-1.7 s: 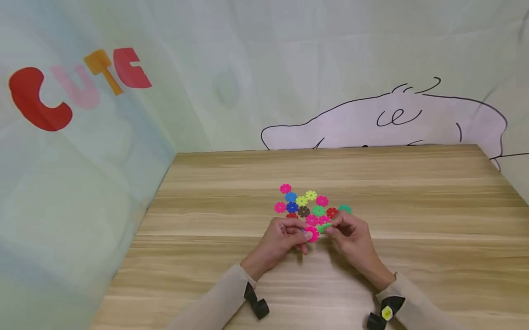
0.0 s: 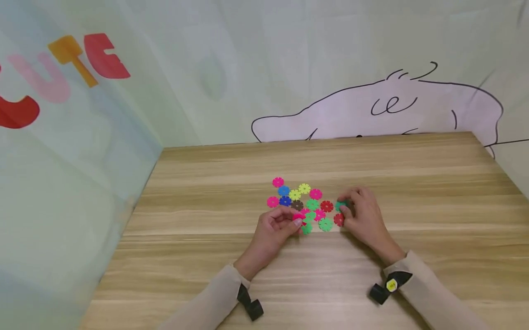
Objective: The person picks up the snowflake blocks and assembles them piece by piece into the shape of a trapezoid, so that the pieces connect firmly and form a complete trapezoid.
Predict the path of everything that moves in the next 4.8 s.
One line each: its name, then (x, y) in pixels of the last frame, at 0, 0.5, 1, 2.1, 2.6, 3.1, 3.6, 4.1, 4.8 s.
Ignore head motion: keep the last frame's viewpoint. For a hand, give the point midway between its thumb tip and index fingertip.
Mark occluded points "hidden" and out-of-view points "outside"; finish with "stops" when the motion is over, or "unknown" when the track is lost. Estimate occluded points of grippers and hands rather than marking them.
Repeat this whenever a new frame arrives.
pink snowflake block: (298, 217) (296, 215) (299, 219) (291, 227) (286, 223) (286, 223) (287, 226) (286, 227) (282, 224)
light green snowflake block: (309, 216) (307, 214) (311, 220) (302, 227) (296, 221) hidden hidden hidden hidden
teal snowflake block: (340, 205) (340, 207) (326, 213) (310, 221) (305, 216) (305, 217) (306, 220) (302, 222) (299, 216)
red snowflake block: (339, 219) (339, 219) hidden hidden (340, 222) (341, 218) (321, 213) (312, 219) (307, 213)
right hand: (329, 204) (330, 205) (316, 215) (302, 221) (331, 213) (329, 217) (309, 217) (305, 219) (321, 198)

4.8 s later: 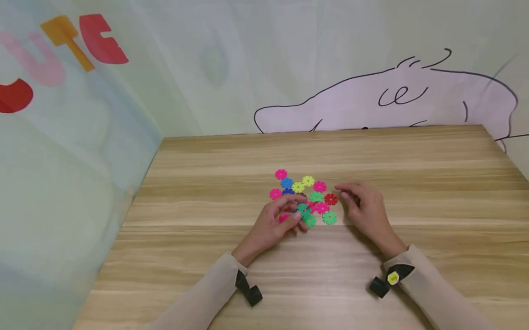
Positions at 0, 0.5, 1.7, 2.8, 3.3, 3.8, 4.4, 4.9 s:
pink snowflake block: (285, 218) (291, 230) (289, 234) (289, 238) (291, 239) (291, 234) (297, 242) (298, 244)
light green snowflake block: hidden (294, 219) hidden hidden (295, 228) (294, 224) (300, 232) (301, 233)
teal snowflake block: (303, 210) (299, 211) (302, 219) (303, 224) (302, 220) (299, 215) (304, 222) (305, 223)
red snowflake block: (312, 206) (305, 200) (309, 209) hidden (307, 209) (302, 204) hidden hidden
red snowflake block: (331, 199) (331, 201) (325, 195) (313, 207) (310, 201) (304, 195) (305, 200) (306, 202)
light green snowflake block: (329, 217) (329, 217) (329, 217) (329, 217) (329, 217) (329, 214) (320, 207) (320, 205)
left hand: (295, 207) (293, 203) (299, 207) (300, 203) (300, 199) (294, 195) (297, 200) (299, 203)
right hand: (326, 192) (323, 200) (316, 194) (306, 206) (315, 198) (320, 214) (310, 213) (313, 211)

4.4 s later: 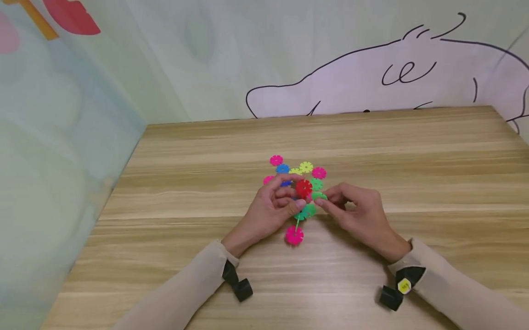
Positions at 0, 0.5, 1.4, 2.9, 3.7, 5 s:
pink snowflake block: (294, 236) (295, 238) (282, 240) (272, 238) (271, 239) (267, 254)
light green snowflake block: (298, 225) (299, 226) (289, 230) (279, 228) (278, 230) (274, 243)
teal snowflake block: (302, 214) (303, 215) (298, 222) (286, 220) (285, 223) (280, 233)
red snowflake block: (303, 188) (304, 190) (307, 201) (297, 197) (297, 199) (286, 204)
light green snowflake block: (319, 196) (320, 194) (323, 198) (308, 198) (311, 201) hidden
left hand: (294, 189) (296, 192) (301, 202) (294, 195) (294, 198) (298, 198)
right hand: (309, 204) (312, 201) (314, 201) (317, 194) (314, 195) (314, 180)

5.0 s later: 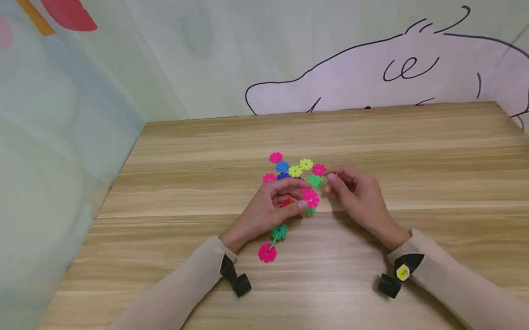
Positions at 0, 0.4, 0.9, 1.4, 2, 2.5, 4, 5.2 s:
pink snowflake block: (267, 253) (266, 251) (265, 253) (267, 253) (269, 259) (261, 257) (253, 239) (252, 240)
light green snowflake block: (274, 242) (272, 241) (272, 242) (273, 242) (275, 247) (268, 246) (259, 228) (258, 230)
teal snowflake block: (279, 232) (279, 231) (278, 231) (279, 232) (281, 236) (273, 235) (264, 218) (264, 220)
red snowflake block: (286, 203) (285, 202) (285, 203) (285, 202) (287, 206) (283, 205) (272, 193) (274, 195)
pink snowflake block: (310, 198) (310, 199) (309, 198) (309, 197) (311, 202) (307, 205) (298, 192) (299, 194)
pink snowflake block: (319, 170) (318, 170) (326, 172) (327, 191) (325, 197) (320, 200) (308, 192) (309, 193)
light green snowflake block: (314, 182) (314, 182) (314, 182) (314, 182) (314, 182) (314, 182) (322, 183) (321, 191)
left hand: (298, 196) (299, 196) (298, 197) (298, 196) (302, 199) (299, 201) (289, 188) (290, 192)
right hand: (314, 178) (310, 166) (317, 173) (322, 192) (321, 199) (315, 202) (312, 182) (310, 188)

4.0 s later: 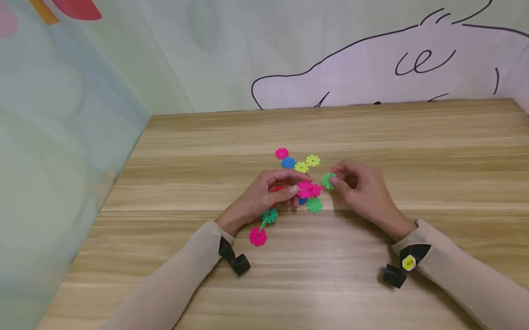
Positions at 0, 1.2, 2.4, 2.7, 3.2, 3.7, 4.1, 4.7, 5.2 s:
pink snowflake block: (258, 237) (256, 237) (241, 246) (240, 244) (238, 241) (239, 242) (239, 244) (240, 248) (239, 251)
light green snowflake block: (264, 225) (263, 227) (248, 236) (246, 233) (244, 230) (245, 231) (245, 233) (246, 238) (245, 241)
teal snowflake block: (269, 215) (270, 217) (254, 226) (253, 223) (250, 220) (251, 221) (251, 223) (252, 227) (251, 230)
red snowflake block: (278, 190) (280, 191) (267, 207) (265, 204) (262, 201) (262, 203) (262, 205) (264, 210) (264, 211)
pink snowflake block: (304, 189) (305, 192) (289, 196) (285, 191) (280, 188) (282, 190) (283, 192) (285, 197) (285, 198)
light green snowflake block: (329, 181) (328, 188) (307, 183) (302, 175) (298, 172) (298, 172) (298, 174) (300, 179) (299, 180)
yellow snowflake block: (312, 160) (312, 160) (312, 160) (315, 162) (319, 168) (312, 169) (310, 172) (310, 175) (312, 177)
left hand: (295, 185) (297, 189) (295, 178) (291, 174) (286, 170) (286, 170) (286, 172) (287, 178) (286, 178)
right hand: (319, 179) (317, 185) (304, 156) (304, 161) (309, 166) (303, 171) (301, 174) (300, 178) (296, 179)

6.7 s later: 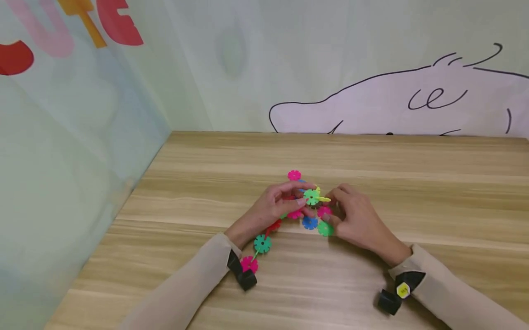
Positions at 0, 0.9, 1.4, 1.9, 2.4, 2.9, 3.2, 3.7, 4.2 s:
pink snowflake block: (249, 265) (249, 265) (250, 265) (249, 265) (249, 267) (268, 266) (297, 279) (338, 279) (356, 279)
light green snowflake block: (255, 255) (256, 255) (256, 254) (256, 255) (257, 257) (272, 254) (296, 264) (328, 267) (345, 270)
teal snowflake block: (262, 244) (262, 244) (262, 243) (262, 244) (264, 246) (275, 241) (294, 251) (318, 258) (333, 261)
red snowflake block: (268, 232) (268, 232) (268, 232) (268, 233) (270, 235) (278, 230) (294, 238) (309, 249) (322, 254)
red snowflake block: (274, 225) (274, 226) (274, 225) (275, 225) (276, 229) (281, 222) (292, 228) (300, 240) (310, 247)
light green snowflake block: (283, 216) (284, 216) (284, 216) hidden hidden hidden hidden (299, 226) (305, 234)
pink snowflake block: (295, 213) (294, 213) (295, 212) (296, 214) (298, 217) (298, 215) (298, 214) (297, 212) (300, 222)
light green snowflake block: (311, 197) (310, 196) (311, 196) (312, 199) (313, 198) (309, 183) (306, 184) (299, 192) (290, 203)
yellow snowflake block: (323, 199) (323, 197) (324, 198) (326, 200) (327, 198) (321, 184) (317, 179) (304, 183) hidden
pink snowflake block: (324, 213) (336, 199) (336, 202) (335, 203) (336, 199) (331, 186) (327, 178) (310, 176) (297, 181)
left hand: (301, 194) (300, 193) (300, 193) (301, 196) (302, 197) (293, 183) (295, 177) (292, 182) (288, 181)
right hand: (316, 210) (323, 196) (323, 198) (321, 198) (321, 194) (321, 181) (318, 176) (302, 176) (305, 183)

